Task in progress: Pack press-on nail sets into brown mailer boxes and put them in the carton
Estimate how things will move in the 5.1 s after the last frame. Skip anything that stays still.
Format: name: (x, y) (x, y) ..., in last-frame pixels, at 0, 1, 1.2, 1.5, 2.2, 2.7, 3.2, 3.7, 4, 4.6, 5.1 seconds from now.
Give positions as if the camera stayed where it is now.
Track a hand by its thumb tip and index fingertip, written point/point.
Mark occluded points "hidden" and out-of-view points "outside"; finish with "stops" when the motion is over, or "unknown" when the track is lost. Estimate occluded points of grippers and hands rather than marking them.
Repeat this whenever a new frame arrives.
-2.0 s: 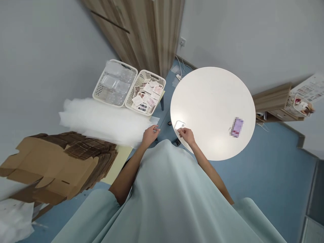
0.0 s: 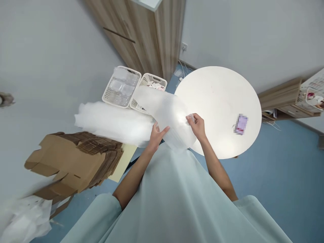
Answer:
press-on nail set in clear case: hidden hidden hidden (182, 124) (199, 131) (198, 132) (196, 132) (197, 132) (197, 132) (197, 132) hidden
white foam wrapping sheet: (166, 113) (203, 122) (203, 120) (204, 122) (206, 122) (207, 125) (203, 119) stops
left hand: (169, 126)/(160, 121) (192, 123)/(191, 119) (189, 122)/(189, 118) (182, 128)/(185, 121) (197, 137)/(201, 129) (195, 137)/(200, 129) (196, 131)/(196, 127) (193, 130)/(192, 132) (192, 130)/(191, 131) (192, 130)/(191, 132) (197, 134)/(201, 129)
right hand: (188, 116)/(188, 120) (214, 131)/(213, 135) (214, 130)/(213, 133) (215, 129)/(215, 132) (214, 134)/(215, 133) (214, 142)/(213, 143) (199, 137)/(200, 139) (192, 138)/(193, 141) (200, 136)/(200, 138) (200, 134)/(202, 135) (200, 135)/(202, 135)

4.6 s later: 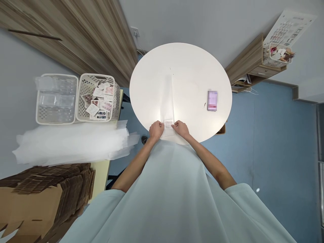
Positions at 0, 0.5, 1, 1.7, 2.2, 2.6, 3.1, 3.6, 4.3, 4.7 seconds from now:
white foam wrapping sheet: (167, 109) (168, 109) (169, 110) (168, 112) (166, 109) (166, 107) (167, 107) (168, 116) (168, 113) (168, 112)
left hand: (162, 123)/(163, 126) (167, 127)/(170, 120) (168, 135)/(172, 124) (167, 126)/(168, 119) (163, 121)/(160, 113) (161, 119)/(160, 113) (168, 118)/(169, 110) (168, 135)/(169, 124) (166, 121)/(164, 119) (166, 119)/(162, 115)
right hand: (172, 125)/(175, 126) (173, 126)/(175, 125) (173, 125)/(176, 126) (175, 125)/(173, 121) (173, 116)/(173, 115) (173, 115)/(174, 114) (170, 120)/(167, 111) (172, 134)/(171, 125) (173, 120)/(174, 122) (173, 117)/(174, 116)

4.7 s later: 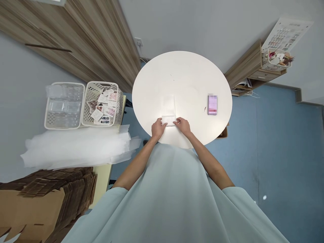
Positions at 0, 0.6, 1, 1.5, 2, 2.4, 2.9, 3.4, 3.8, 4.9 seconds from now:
white foam wrapping sheet: (169, 116) (169, 116) (169, 124) (169, 121) (169, 118) (171, 118) (169, 125) (169, 125) (168, 122) (153, 125)
left hand: (167, 123)/(163, 119) (168, 127)/(171, 119) (169, 138)/(170, 128) (167, 127)/(166, 126) (166, 123)/(163, 126) (168, 121)/(168, 112) (170, 132)/(170, 124) (169, 130)/(169, 127) (168, 124)/(165, 125) (150, 131)/(149, 125)
right hand: (174, 122)/(175, 121) (172, 127)/(170, 119) (172, 136)/(170, 128) (173, 124)/(173, 124) (175, 121)/(175, 121) (172, 122)/(171, 114) (171, 132)/(169, 124) (170, 129)/(169, 127) (173, 122)/(171, 117) (156, 134)/(156, 127)

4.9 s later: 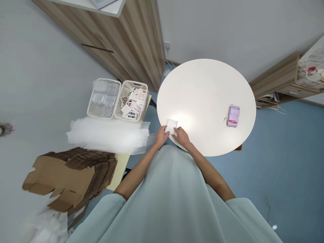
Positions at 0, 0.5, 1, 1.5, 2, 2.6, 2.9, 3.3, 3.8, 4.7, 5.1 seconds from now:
brown cardboard mailer box: (58, 182) (58, 182) (58, 182) (69, 179) (69, 178) (38, 191) (17, 178) (143, 125) (195, 117) stops
left hand: (169, 131)/(168, 126) (158, 139)/(157, 134) (116, 158)/(118, 151) (88, 183)/(90, 179) (87, 181)/(95, 175) (19, 213)/(25, 196) (7, 209)/outside (142, 147)/(156, 139) (193, 134)/(200, 132) (183, 136)/(188, 129) (180, 134)/(185, 129)
right hand: (173, 135)/(174, 128) (171, 136)/(171, 130) (138, 149)/(138, 143) (99, 173)/(99, 169) (102, 176)/(102, 170) (98, 179)/(98, 173) (64, 165)/(76, 160) (167, 129)/(172, 129) (213, 130)/(211, 133) (231, 111)/(232, 109) (226, 112)/(226, 110)

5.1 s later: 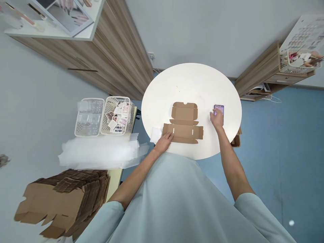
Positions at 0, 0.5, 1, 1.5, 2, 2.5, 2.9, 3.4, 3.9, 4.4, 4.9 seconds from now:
left hand: (169, 142)/(174, 135) (168, 139)/(174, 135) (169, 136)/(172, 135) (165, 132)/(164, 132) (172, 135)/(172, 135) (171, 134)/(171, 135) (171, 134)/(172, 134) (171, 134)/(172, 134) (172, 135)/(173, 135) (173, 136)/(173, 136) (160, 136)/(151, 136)
right hand: (211, 113)/(212, 110) (187, 124)/(190, 116) (185, 144)/(190, 125) (185, 141)/(190, 125) (184, 143)/(189, 125) (184, 144)/(188, 125) (192, 137)/(199, 127) (198, 137)/(197, 139) (192, 136)/(192, 138) (194, 137)/(194, 138) (195, 138)/(196, 141)

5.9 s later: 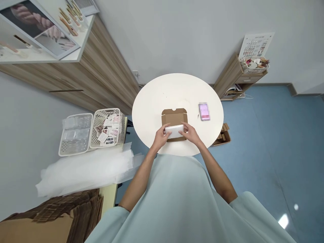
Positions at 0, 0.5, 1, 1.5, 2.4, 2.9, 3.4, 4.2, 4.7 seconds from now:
brown cardboard mailer box: (175, 124) (175, 124) (175, 124) (175, 124) (174, 122) (176, 127) (176, 128) (177, 134) (177, 133)
left hand: (170, 131)/(171, 123) (173, 133)/(173, 133) (173, 137)/(175, 133) (170, 131)/(171, 129) (165, 118)/(160, 110) (168, 131)/(164, 122) (166, 136)/(165, 127) (167, 144)/(169, 138) (167, 142)/(168, 137)
right hand: (179, 131)/(180, 122) (182, 132)/(180, 133) (180, 135)/(179, 132) (182, 128)/(181, 127) (183, 115)/(188, 107) (184, 130)/(187, 120) (188, 135)/(189, 127) (186, 143)/(185, 141) (188, 142)/(186, 140)

